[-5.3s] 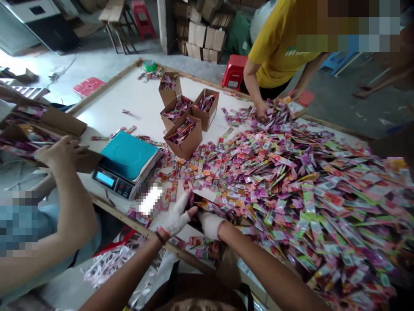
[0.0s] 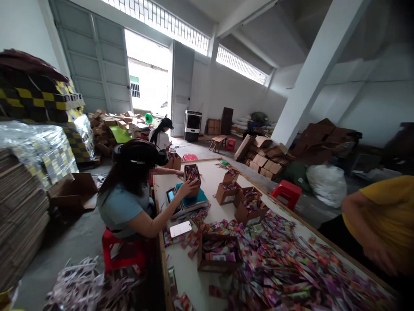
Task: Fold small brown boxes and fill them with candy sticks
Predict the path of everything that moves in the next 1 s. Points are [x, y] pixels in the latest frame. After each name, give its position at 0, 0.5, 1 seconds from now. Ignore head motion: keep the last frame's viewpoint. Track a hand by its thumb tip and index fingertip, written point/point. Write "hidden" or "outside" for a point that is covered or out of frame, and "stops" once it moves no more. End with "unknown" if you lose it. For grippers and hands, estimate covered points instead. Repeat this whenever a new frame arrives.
left hand: [212, 227]/[216, 218] outside outside

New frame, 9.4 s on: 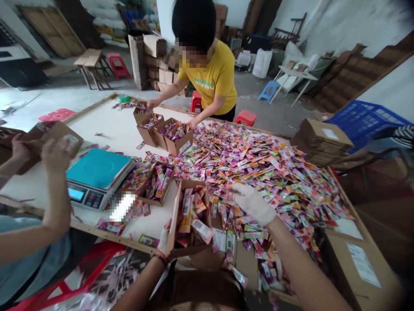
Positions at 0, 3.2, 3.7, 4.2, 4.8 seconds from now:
small brown cardboard box: hidden [232, 246] [238, 258] [246, 251] [235, 249]
right hand: [229, 198]/[223, 193] [276, 250]/[268, 249] [288, 258]/[284, 246] [270, 239]/[269, 238] [252, 263]/[246, 255]

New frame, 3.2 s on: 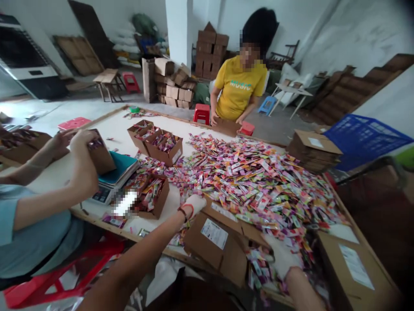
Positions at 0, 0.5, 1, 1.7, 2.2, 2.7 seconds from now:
small brown cardboard box: [223, 238] [227, 244] [234, 237] [225, 236] [222, 244] [230, 240]
right hand: [262, 240]/[256, 241] [272, 245]/[270, 237] [257, 229]/[256, 229] [240, 250]/[235, 244] [235, 244]/[244, 231] [241, 228]/[244, 216]

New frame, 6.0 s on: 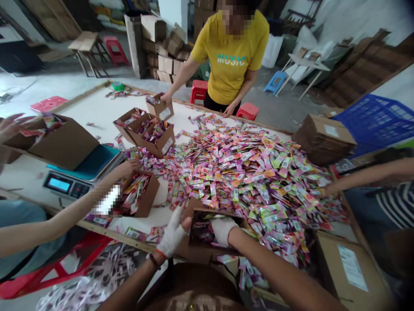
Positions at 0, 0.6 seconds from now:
small brown cardboard box: [210, 232] [218, 235]
left hand: [190, 220]/[189, 208] [212, 240]/[216, 234]
right hand: [212, 242]/[209, 225] [234, 228]/[229, 226]

